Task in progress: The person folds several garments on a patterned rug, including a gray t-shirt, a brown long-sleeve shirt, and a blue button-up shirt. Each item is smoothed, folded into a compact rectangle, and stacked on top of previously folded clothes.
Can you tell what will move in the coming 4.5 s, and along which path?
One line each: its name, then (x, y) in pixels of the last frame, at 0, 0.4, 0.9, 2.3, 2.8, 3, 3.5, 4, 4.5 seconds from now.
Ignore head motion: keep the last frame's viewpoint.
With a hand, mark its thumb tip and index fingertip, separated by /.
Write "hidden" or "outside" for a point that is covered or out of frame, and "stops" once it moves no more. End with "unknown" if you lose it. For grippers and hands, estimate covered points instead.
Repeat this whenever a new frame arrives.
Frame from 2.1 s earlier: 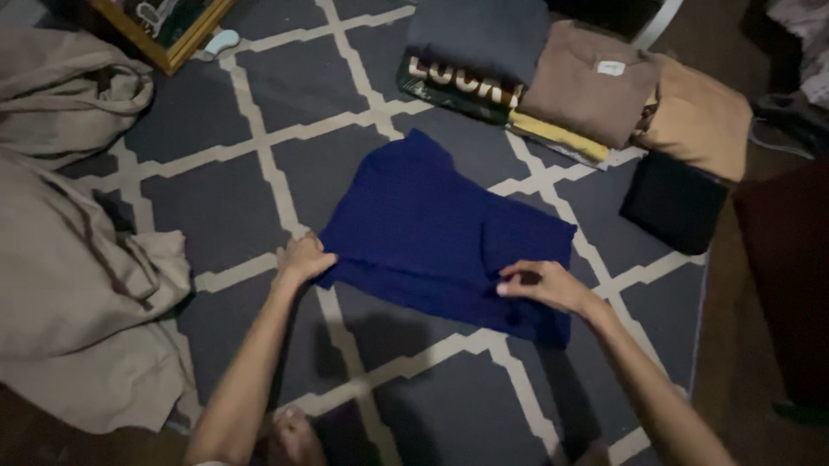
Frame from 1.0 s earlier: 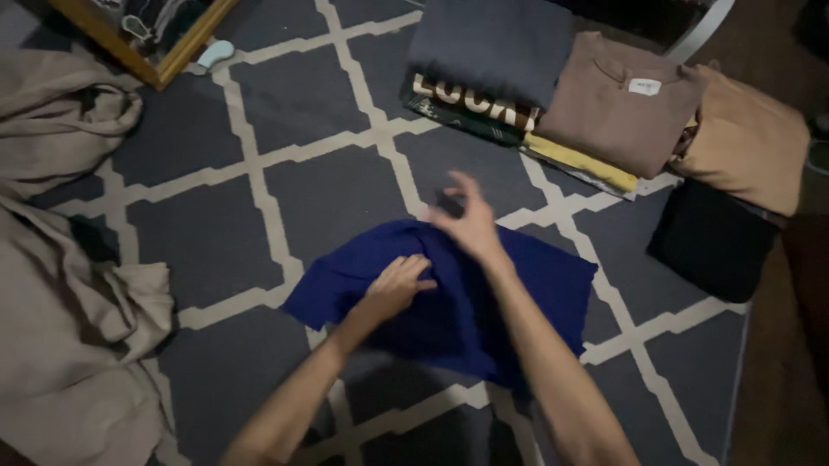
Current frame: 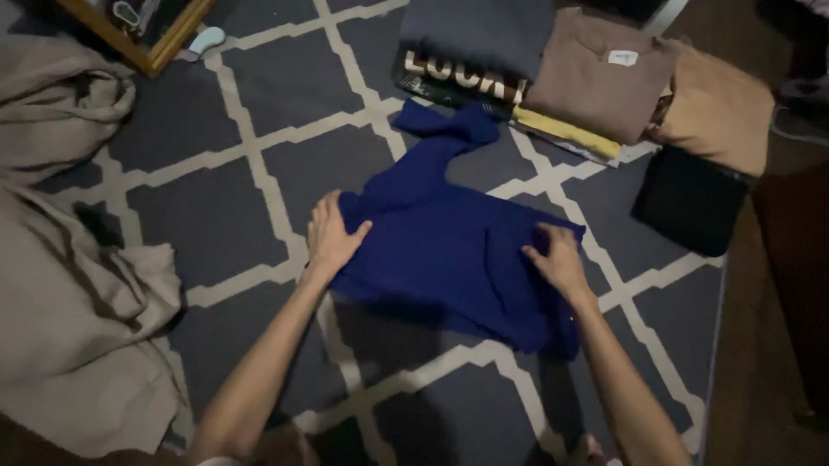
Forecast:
left hand: (365, 219)/(342, 189) (349, 265)/(357, 239) (324, 271)/(320, 261) (394, 276)/(397, 256) (376, 269)/(380, 240) (389, 273)/(397, 259) (417, 290)/(415, 277) (374, 280)/(392, 262) (373, 310)/(382, 280)
right hand: (526, 247)/(539, 226) (519, 317)/(522, 293) (546, 343)/(566, 301) (638, 272)/(628, 269) (617, 262)/(629, 258) (557, 282)/(569, 248) (564, 273)/(554, 253) (594, 349)/(581, 328) (590, 356)/(591, 332)

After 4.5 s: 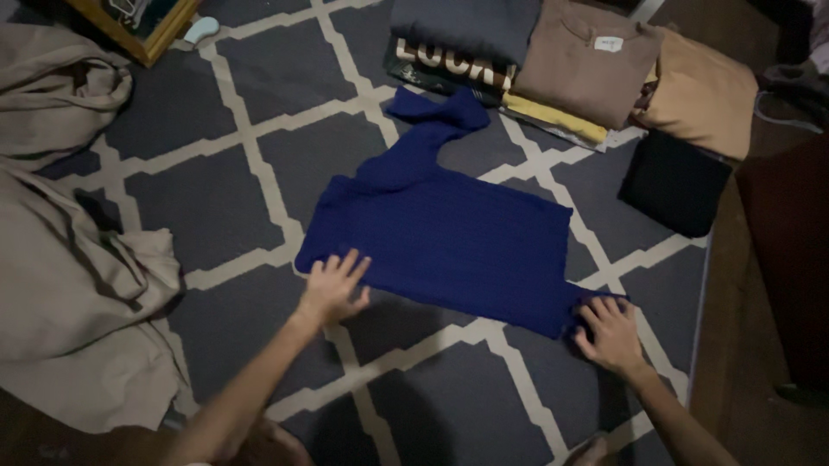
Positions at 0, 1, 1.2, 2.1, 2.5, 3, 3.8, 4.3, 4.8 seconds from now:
blue button-up shirt: (438, 242) (441, 244) (435, 240) (439, 245) (441, 245) (429, 244) (431, 249) (451, 252) (449, 259)
left hand: (363, 289)/(371, 260) (350, 204)/(332, 168) (385, 167)/(361, 143) (337, 193)/(336, 184) (334, 201)/(334, 189) (382, 176)/(368, 160) (396, 218)/(382, 210) (389, 209)/(382, 202) (348, 207)/(358, 195)
right hand: (576, 328)/(576, 305) (552, 238)/(555, 223) (538, 202)/(551, 172) (552, 245)/(550, 234) (545, 250)/(542, 240) (438, 151)/(437, 126) (376, 297)/(336, 293) (644, 280)/(608, 265) (599, 299)/(603, 282)

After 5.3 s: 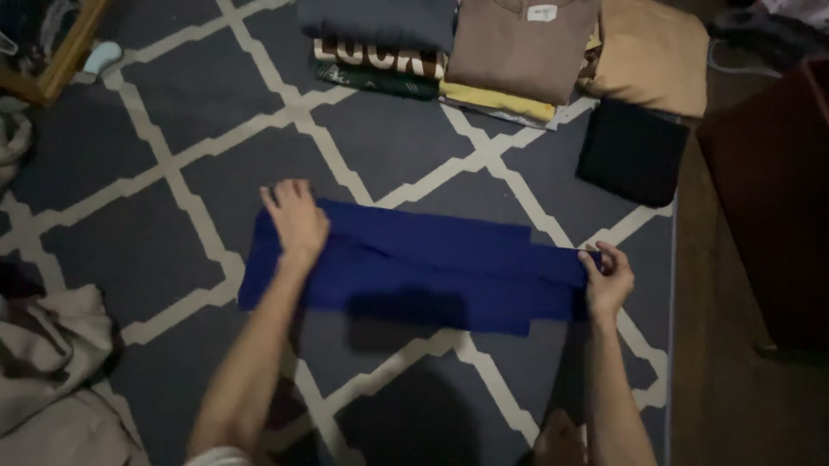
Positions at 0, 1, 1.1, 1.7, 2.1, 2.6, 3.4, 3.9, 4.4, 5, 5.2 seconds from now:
blue button-up shirt: (412, 267) (412, 266) (414, 267) (411, 267) (404, 264) (359, 262) (351, 258) (350, 263) (350, 258) (355, 258) (349, 260)
left hand: (321, 212)/(311, 186) (495, 303)/(507, 265) (492, 306)/(507, 269) (504, 287)/(503, 258) (498, 282)/(494, 247) (374, 253)/(406, 246) (398, 262)/(375, 237) (383, 227)/(381, 197) (386, 227)/(372, 204) (432, 296)/(418, 286) (407, 301)/(392, 285)
right hand: (584, 254)/(600, 244) (535, 279)/(569, 295) (535, 280)/(570, 298) (547, 275)/(569, 273) (557, 267)/(545, 254) (392, 283)/(428, 237) (426, 267)/(428, 236) (436, 252)/(434, 228) (424, 195)/(428, 194) (439, 209)/(436, 204) (415, 218)/(416, 213)

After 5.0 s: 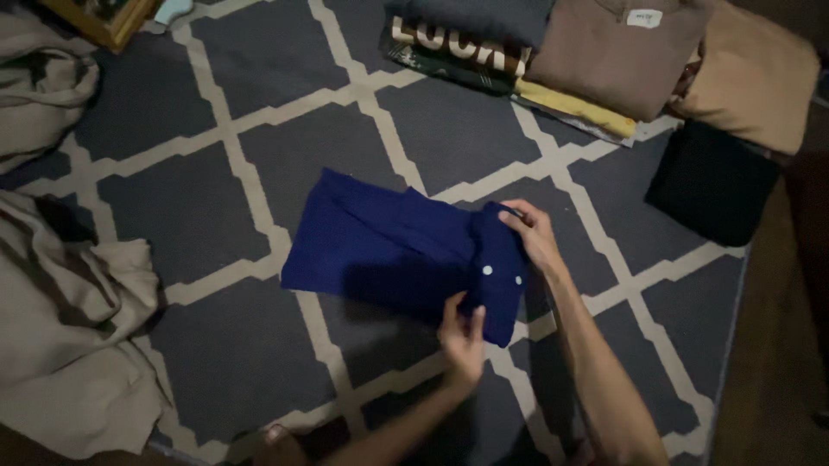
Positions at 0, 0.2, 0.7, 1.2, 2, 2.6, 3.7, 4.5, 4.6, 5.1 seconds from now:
blue button-up shirt: (404, 254) (399, 256) (395, 261) (402, 259) (404, 254) (403, 256) (406, 263) (369, 251) (361, 250) (348, 246)
left hand: (480, 307)/(465, 293) (455, 309)/(442, 290) (495, 326)/(444, 305) (482, 320)/(444, 298) (488, 310)/(457, 302) (509, 317)/(470, 314) (492, 327)/(475, 308) (341, 266)/(320, 271) (320, 271)/(313, 270) (346, 250)/(282, 278)
right hand: (500, 217)/(496, 211) (473, 223)/(472, 216) (470, 221)/(480, 216) (518, 215)/(515, 213) (502, 270)/(508, 234) (510, 249)/(482, 223) (543, 263)/(522, 244) (383, 208)/(392, 202) (361, 205)/(372, 201) (307, 200)/(330, 171)

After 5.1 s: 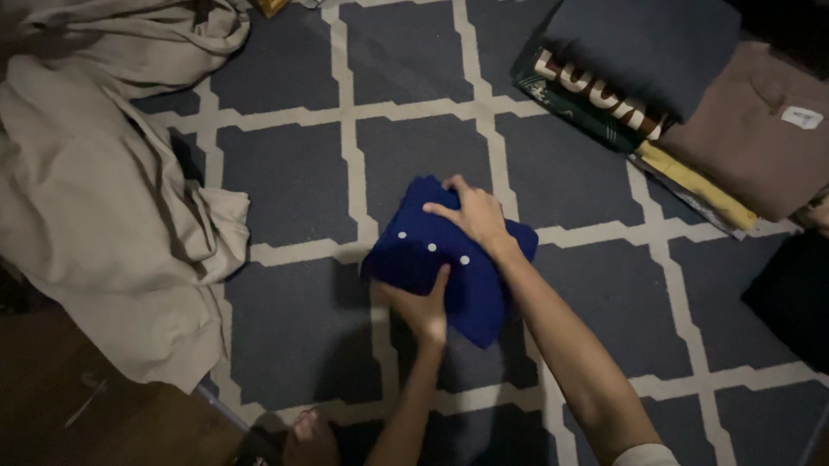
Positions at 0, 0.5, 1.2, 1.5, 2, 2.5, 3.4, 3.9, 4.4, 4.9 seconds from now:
blue button-up shirt: (447, 261) (445, 260) (512, 243) (509, 250) (515, 241) (513, 246) (528, 264) (547, 275) (575, 298) (576, 303)
left hand: (445, 264)/(374, 272) (433, 279)/(384, 294) (458, 250)/(465, 240) (445, 234)/(439, 220) (476, 201)/(468, 203) (469, 195)/(456, 198) (487, 219)/(467, 233) (501, 267)/(496, 261) (573, 309)/(563, 307) (580, 285)/(562, 253)
right hand: (427, 208)/(451, 186) (438, 246)/(467, 188) (564, 273)/(557, 247) (589, 284)/(582, 266) (567, 228)/(570, 229) (582, 229)/(582, 238) (580, 242)/(593, 243) (589, 298)/(609, 277) (663, 266)/(671, 278) (612, 339)/(606, 346)

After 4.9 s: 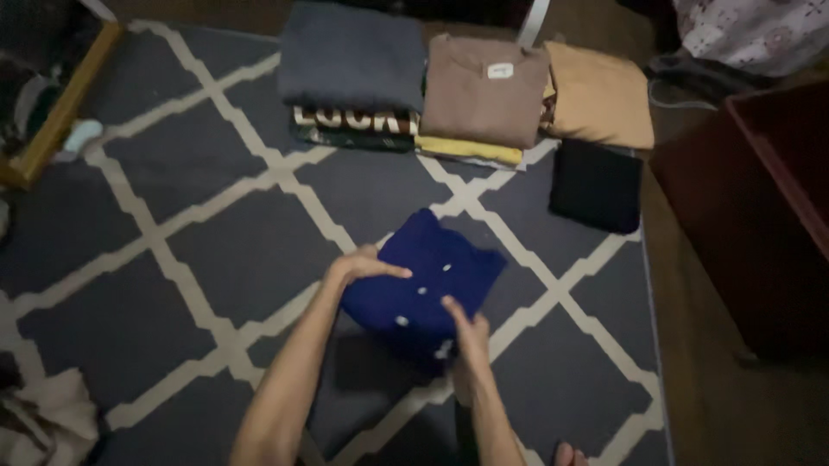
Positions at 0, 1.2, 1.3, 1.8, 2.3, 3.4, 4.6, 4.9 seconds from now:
blue button-up shirt: (422, 287) (496, 73) (494, 77) (472, 75) stops
beige garment: (45, 421) (45, 421) (45, 421) (45, 421) (45, 421) outside outside outside
dark purple garment: hidden hidden hidden hidden hidden outside outside (115, 231)
left hand: (408, 273)/(393, 253) (457, 49)/(444, 28) (474, 57)/(465, 26) (490, 69)/(495, 46) (319, 240)/(320, 190) (82, 238)/(86, 237) outside (337, 213)/(330, 144)
right hand: (447, 301)/(459, 307) (538, 65)/(534, 75) (536, 59)/(550, 62) (502, 64)/(507, 40) (404, 173)/(403, 148) (120, 238)/(88, 253) (34, 317)/(83, 219) (200, 161)/(238, 144)

